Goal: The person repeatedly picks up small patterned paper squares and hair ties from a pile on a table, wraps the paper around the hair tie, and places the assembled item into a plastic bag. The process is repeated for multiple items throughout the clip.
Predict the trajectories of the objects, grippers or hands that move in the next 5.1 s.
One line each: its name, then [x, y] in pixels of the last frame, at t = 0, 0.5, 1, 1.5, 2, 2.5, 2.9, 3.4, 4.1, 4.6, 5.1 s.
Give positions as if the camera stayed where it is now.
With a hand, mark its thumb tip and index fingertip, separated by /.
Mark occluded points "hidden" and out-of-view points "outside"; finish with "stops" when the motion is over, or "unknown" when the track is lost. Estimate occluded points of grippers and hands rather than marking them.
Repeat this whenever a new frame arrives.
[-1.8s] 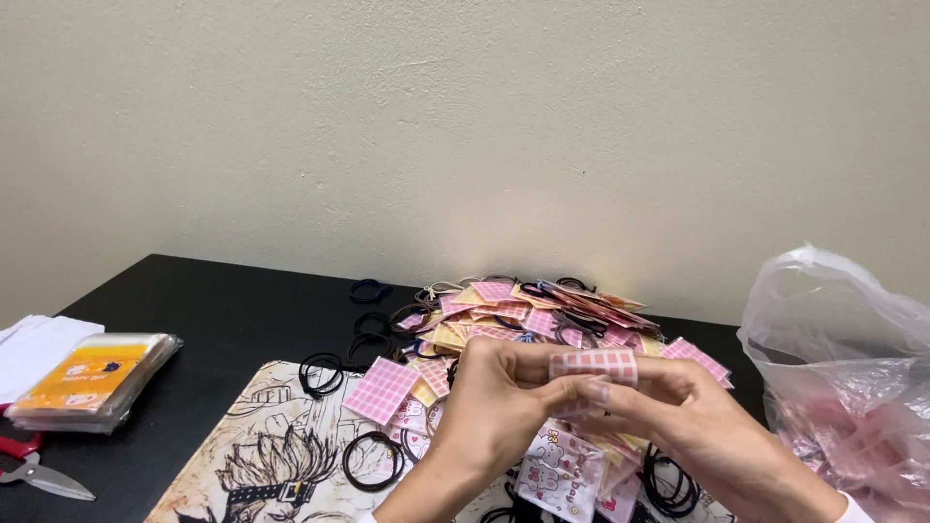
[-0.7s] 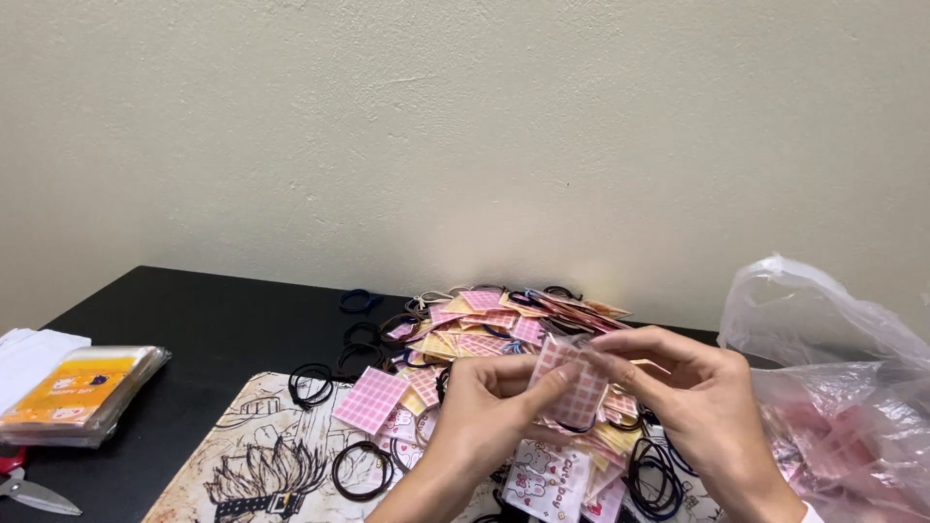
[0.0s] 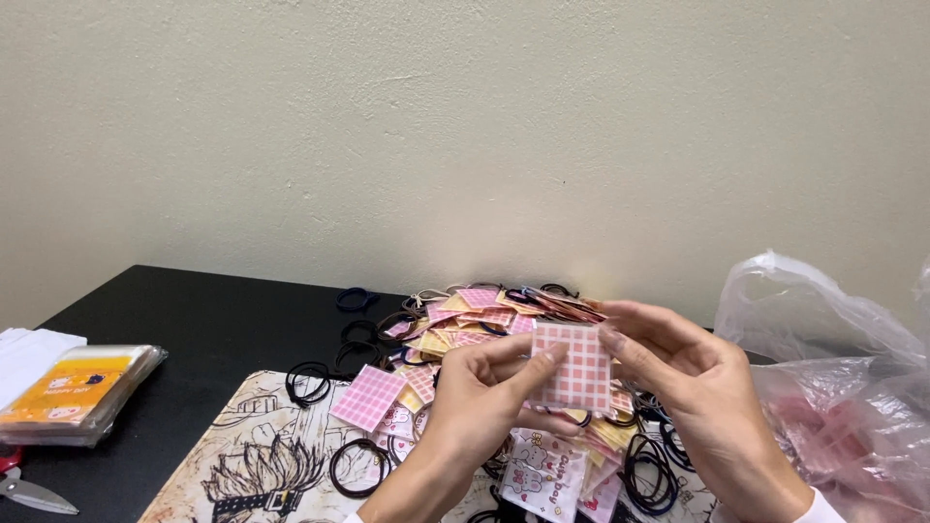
pink checkered small pouch: [570, 368] [560, 352] [568, 355] [573, 356] [557, 371] [612, 369] [867, 295] hidden hidden hidden hidden
pink checkered pouch with cartoon front: [543, 475] [543, 475] [543, 475] [543, 475] [543, 475] [548, 464] [551, 458] [554, 450] [587, 379] [577, 367] [587, 390]
left hand: [564, 358]/[574, 339] [556, 351]/[565, 327] [565, 358]/[571, 330] [565, 344]/[580, 335] [571, 353]/[576, 343] [557, 354]/[580, 342] [562, 452]/[572, 431] [583, 471]/[563, 441] [568, 332]/[590, 350] [579, 354]/[587, 345] [581, 380]/[586, 356]
right hand: [610, 342]/[601, 313] [631, 319]/[611, 334] [617, 334]/[600, 329] [617, 335]/[604, 328] [592, 360]/[581, 354] [646, 339]/[636, 340] [864, 295]/[869, 279] [838, 315]/[840, 303] [606, 371]/[590, 360] [587, 372]/[576, 349] [597, 388]/[589, 344]

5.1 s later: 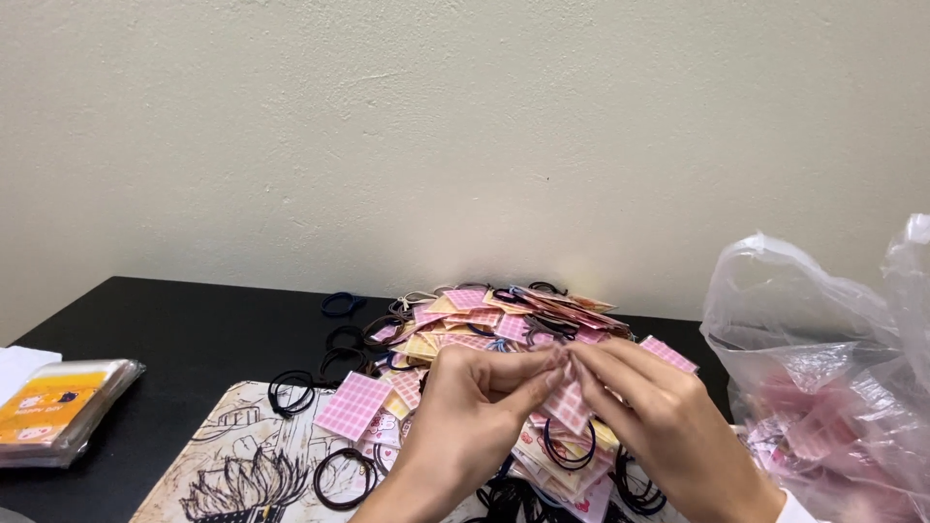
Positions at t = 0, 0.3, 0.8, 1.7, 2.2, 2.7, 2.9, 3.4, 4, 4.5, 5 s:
pink checkered pouch with cartoon front: [568, 395] [562, 377] [532, 371] [498, 374] [510, 371] [516, 369] [516, 370] [523, 376] [543, 365] [547, 357] [566, 358]
gray hair tie: hidden hidden hidden hidden [581, 362] [590, 380] [592, 385] [593, 366] [594, 358] hidden hidden
left hand: [565, 384]/[569, 358] [549, 378]/[557, 356] [517, 372]/[492, 405] [534, 364]/[535, 374] [559, 383]/[553, 364] [572, 379]/[560, 345] [569, 385]/[562, 350] [572, 383]/[566, 354] [572, 386]/[572, 355] [556, 366]/[560, 347] [556, 363]/[559, 345]
right hand: [582, 391]/[572, 346] [599, 350]/[583, 324] [595, 352]/[576, 328] [624, 373]/[623, 364] [572, 376]/[567, 343] [583, 375]/[566, 352] [573, 379]/[559, 353] [569, 370]/[563, 363] [568, 357]/[542, 358] [568, 366]/[531, 365] [574, 363]/[544, 368]

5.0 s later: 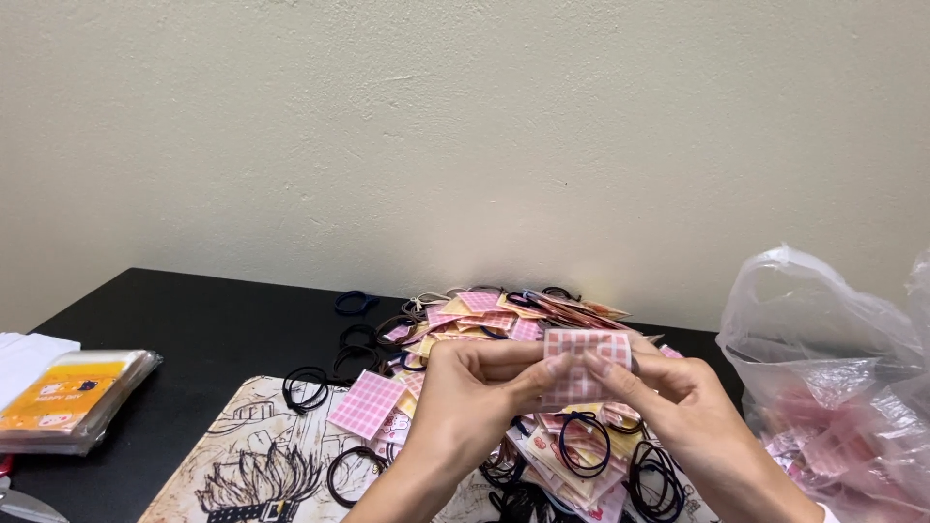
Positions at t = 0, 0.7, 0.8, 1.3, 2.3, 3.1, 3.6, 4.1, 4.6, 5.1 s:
pink checkered pouch with cartoon front: [586, 363] [597, 366] [587, 360] [566, 398] [557, 377] [572, 371] [556, 381] [594, 368] [705, 371] [819, 374]
left hand: [576, 368]/[577, 350] [578, 366]/[584, 350] [568, 358]/[570, 337] [557, 398]/[564, 386] [545, 357]/[556, 342] [568, 379]/[573, 356] [562, 369]/[562, 353] [553, 354]/[572, 350] [556, 359]/[561, 362] [547, 347]/[556, 353]
right hand: [593, 369]/[561, 372] [586, 383]/[556, 363] [589, 377]/[561, 356] [588, 377]/[594, 327] [625, 341]/[601, 347] [614, 355]/[603, 344] [593, 373]/[581, 361] [651, 345]/[645, 340] [814, 327]/[827, 288] [667, 379]/[675, 387]

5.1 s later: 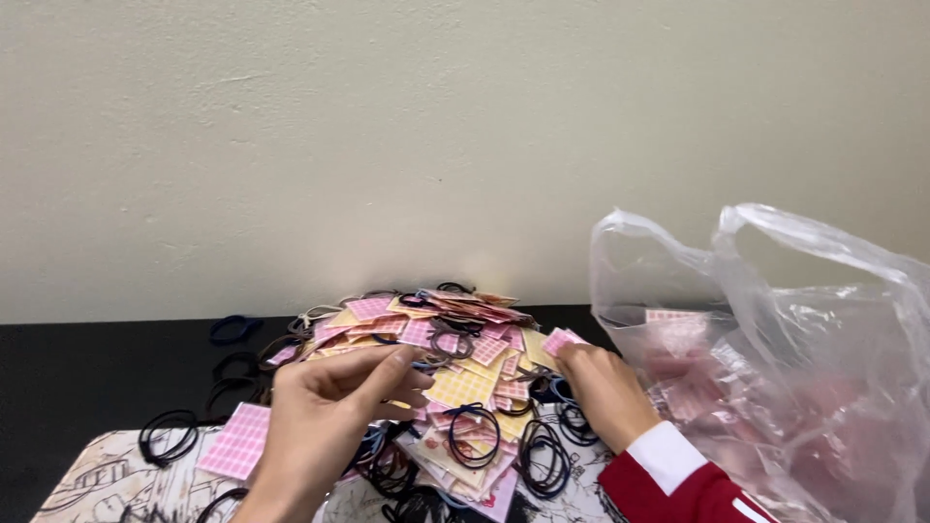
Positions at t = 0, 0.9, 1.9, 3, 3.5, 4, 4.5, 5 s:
bright pink grid pouch: hidden [425, 401] [433, 413] [425, 409] [441, 408] [430, 414] [396, 423] [390, 430]
navy blue hair tie: [474, 436] [474, 436] [474, 436] [474, 436] [474, 436] [474, 436] [482, 459] [441, 447]
left hand: [412, 353]/[426, 357] [437, 396]/[451, 385] [434, 421]/[453, 401] [431, 430]/[424, 400] [440, 447]/[438, 406] [446, 444]/[410, 374] [416, 416]/[409, 380] [418, 423]/[413, 386]
right hand: [553, 359]/[562, 365] [443, 422]/[439, 376] [443, 438]/[442, 382] [443, 429]/[442, 390] [456, 414]/[456, 393] [476, 394]/[473, 372] [468, 449]/[463, 427] [430, 440]/[418, 417]

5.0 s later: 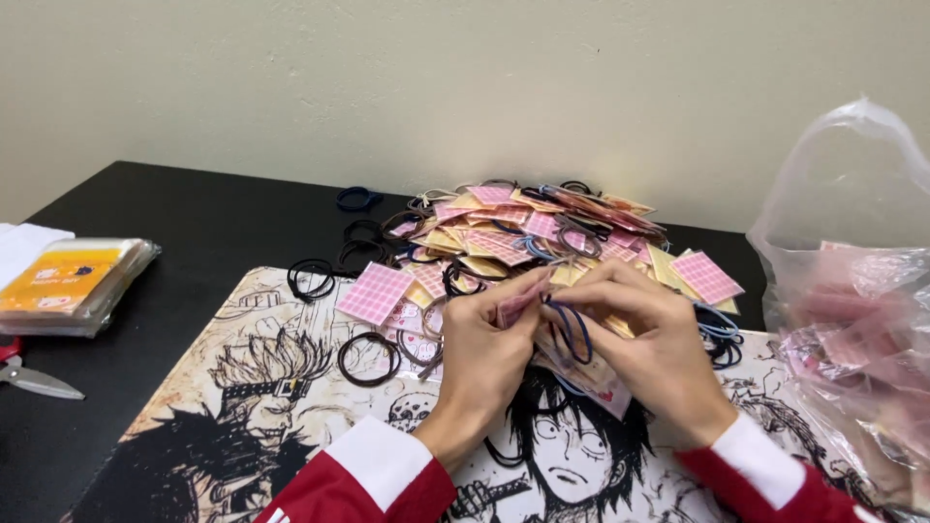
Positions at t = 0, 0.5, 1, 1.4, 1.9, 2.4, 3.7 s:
bright pink grid pouch: [520, 304] [536, 309] [543, 314] [534, 311] [548, 302] [562, 293] [563, 289]
navy blue hair tie: [570, 330] [596, 315] [592, 318] [578, 322] [597, 306] [608, 305] hidden
left hand: [552, 301]/[548, 266] [570, 318]/[562, 271] [575, 323]/[566, 272] [568, 315]/[564, 271] [578, 326]/[572, 275] [564, 302]/[559, 274] [562, 297]/[565, 278]
right hand: [564, 319]/[553, 295] [580, 305]/[588, 291] [576, 310]/[582, 288] [573, 310]/[562, 294] [572, 305]/[563, 287] [576, 300]/[561, 283] [562, 321]/[554, 303]

